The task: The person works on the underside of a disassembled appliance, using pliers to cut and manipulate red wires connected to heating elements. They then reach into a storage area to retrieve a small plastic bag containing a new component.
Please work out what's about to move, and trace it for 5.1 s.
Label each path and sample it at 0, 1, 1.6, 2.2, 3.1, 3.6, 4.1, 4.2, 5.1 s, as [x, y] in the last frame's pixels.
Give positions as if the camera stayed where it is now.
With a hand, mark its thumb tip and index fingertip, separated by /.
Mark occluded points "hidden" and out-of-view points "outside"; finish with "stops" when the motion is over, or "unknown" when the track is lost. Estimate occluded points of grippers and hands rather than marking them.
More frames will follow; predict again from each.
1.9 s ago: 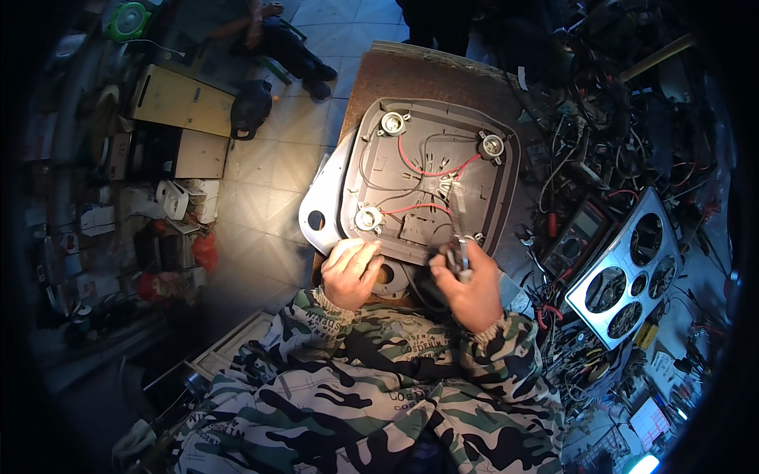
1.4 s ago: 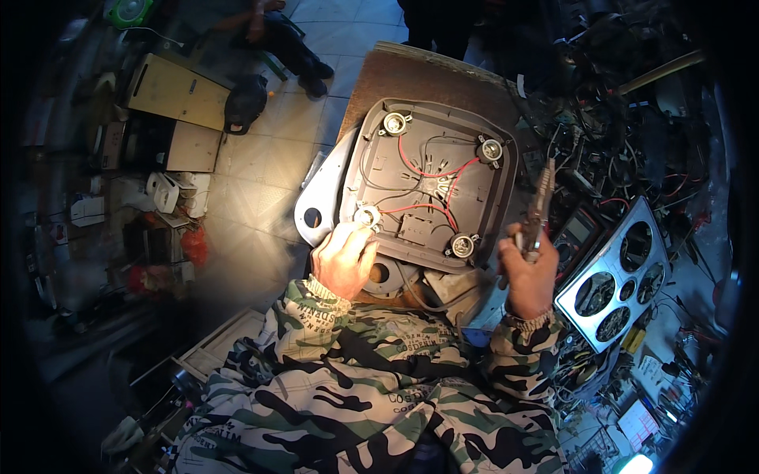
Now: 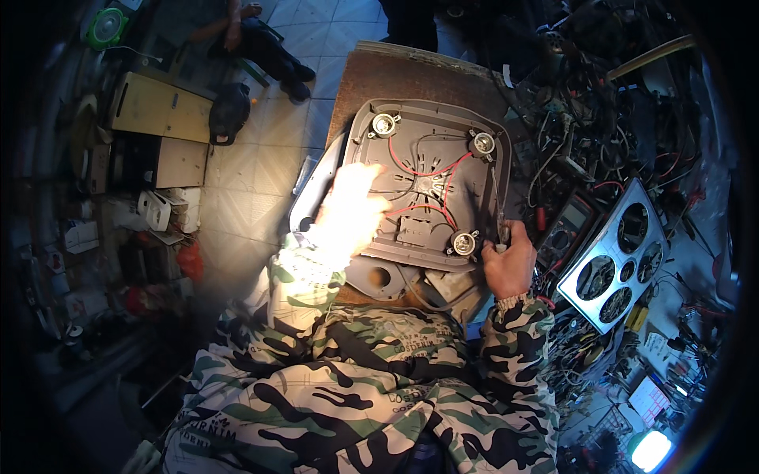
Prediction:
metal long-nose pliers: [500, 223] [497, 225] [496, 225] [493, 224] [480, 221] [481, 220] [479, 223] [479, 223] [481, 213]
red wire: [413, 206] [418, 206] [424, 208] [437, 208] [467, 216] [465, 213] [465, 211] [467, 220] [436, 207]
left hand: [377, 216]/[382, 204] [392, 231]/[393, 218] [391, 228]/[389, 219] [393, 228]/[387, 226] [426, 237]/[427, 220] [440, 224]/[436, 219] [443, 225]/[444, 212] [441, 231]/[441, 217] [425, 239]/[424, 229]
right hand: [488, 241]/[502, 223] [487, 243]/[501, 228] [487, 244]/[501, 228] [485, 247]/[500, 227] [475, 247]/[494, 228] [475, 250]/[494, 229] [470, 250]/[492, 230] [472, 250]/[492, 229] [475, 233]/[490, 217]

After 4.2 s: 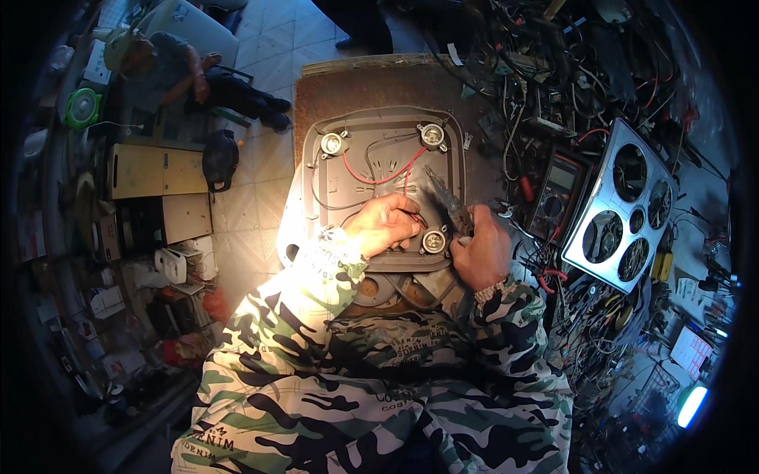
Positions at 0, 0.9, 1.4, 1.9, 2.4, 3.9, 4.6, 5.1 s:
red wire: [414, 214] [389, 206] [358, 219] [368, 211] stops
left hand: [415, 228]/[416, 214] [402, 239]/[400, 230] [422, 214]/[424, 202] [428, 215]/[433, 204] [419, 207]/[424, 205] [415, 212]/[421, 207] stops
right hand: [453, 240]/[470, 214] [453, 223]/[466, 202] [447, 226]/[460, 205] [448, 226]/[460, 205] [462, 237]/[474, 203] [465, 247]/[471, 219] stops

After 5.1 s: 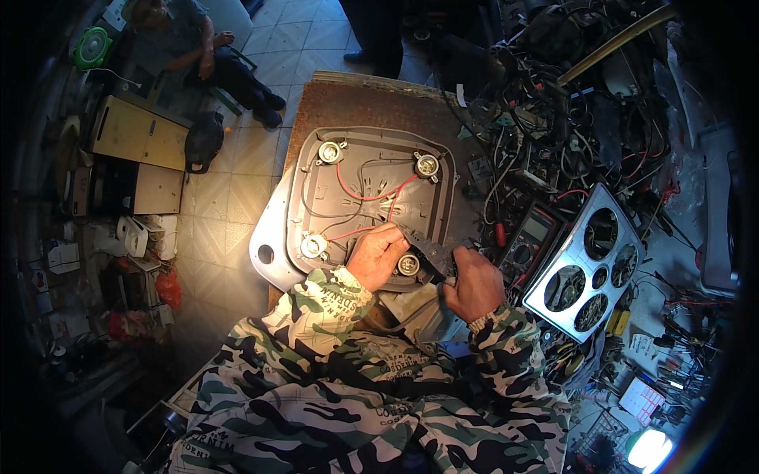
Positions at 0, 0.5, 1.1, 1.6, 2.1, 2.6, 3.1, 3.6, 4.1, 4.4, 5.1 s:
metal long-nose pliers: [435, 255] [434, 256] [434, 256] [434, 257] [430, 260] [429, 263] [474, 223] [488, 237] [456, 255] [453, 254] [375, 288]
left hand: [407, 242]/[413, 238] [407, 241]/[416, 234] [407, 242]/[414, 237] [415, 251]/[412, 248] [417, 250]/[414, 246] [415, 248]/[410, 249] [420, 248]/[397, 253] [374, 235]/[376, 208] [308, 248]/[313, 240] [336, 264]/[336, 249] [325, 251]/[327, 243]
right hand: [450, 281]/[456, 261] [447, 283]/[455, 263] [446, 283]/[453, 264] [445, 282]/[450, 263] [437, 285]/[443, 268] [434, 284]/[444, 273] [455, 255]/[463, 243] [468, 253]/[475, 243] [441, 270]/[451, 251] [444, 273]/[459, 251] [383, 314]/[401, 295]

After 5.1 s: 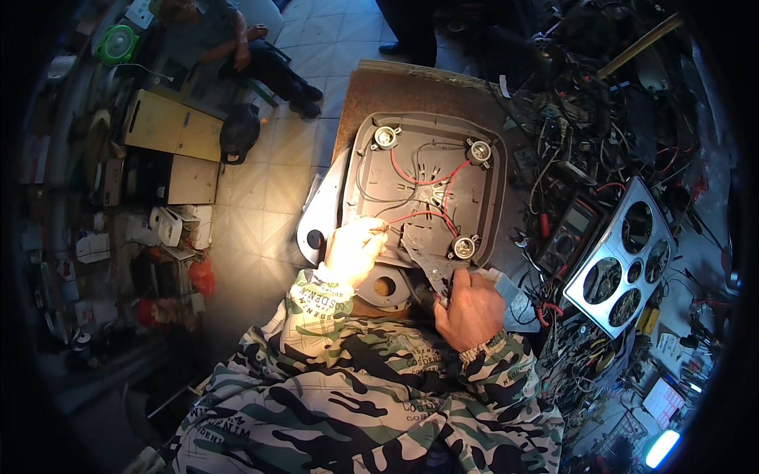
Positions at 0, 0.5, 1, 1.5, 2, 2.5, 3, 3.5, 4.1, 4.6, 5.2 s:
metal long-nose pliers: [433, 274] [428, 281] [430, 281] [427, 272] [430, 271] [430, 271] [433, 267] [417, 278] [425, 282] [415, 274] [409, 271]
left hand: [382, 238]/[384, 230] [385, 231]/[389, 222] [390, 234]/[395, 223] [390, 233]/[393, 227] [389, 238]/[391, 230] [392, 239]/[393, 232] [396, 236]/[397, 227] [384, 231]/[388, 227] [397, 237]/[399, 229] [392, 229]/[393, 224] [391, 235]/[391, 231]
right hand: [439, 299]/[458, 281] [428, 309]/[449, 298] [430, 309]/[451, 301] [425, 297]/[448, 290] [429, 296]/[450, 290] [428, 294]/[452, 289] [430, 294]/[453, 289] [411, 300]/[432, 300] [411, 297]/[428, 297] [404, 293]/[426, 300] [399, 287]/[423, 297]

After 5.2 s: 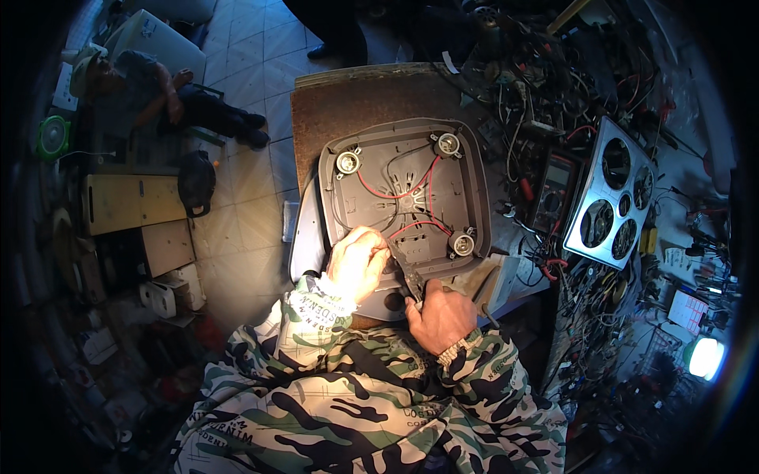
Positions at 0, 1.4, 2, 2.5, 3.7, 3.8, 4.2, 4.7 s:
right hand: [407, 300]/[433, 301] [403, 304]/[426, 301] [405, 309]/[425, 300] [407, 305]/[427, 302] [419, 309]/[425, 301] stops

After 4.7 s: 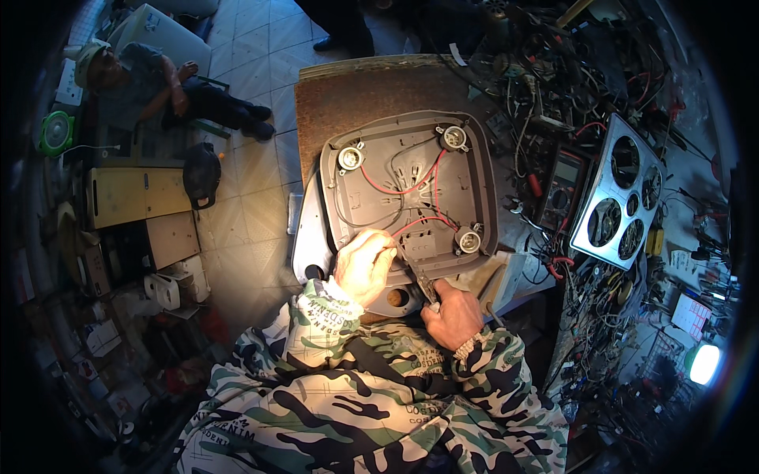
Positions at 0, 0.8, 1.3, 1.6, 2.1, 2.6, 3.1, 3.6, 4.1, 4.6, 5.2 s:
metal long-nose pliers: [422, 282] [421, 282] [424, 284] [424, 278] [424, 278] [423, 278] [425, 278] [427, 278] [417, 228] [402, 221] [526, 199]
right hand: [429, 306]/[433, 294] [426, 305]/[429, 292] [417, 304]/[426, 295] [417, 302]/[427, 297] [417, 300]/[425, 294] [417, 299]/[429, 297] [424, 290]/[415, 302] [426, 302]/[426, 305] [420, 248]/[428, 226] [408, 246]/[420, 228] [512, 223]/[528, 205]

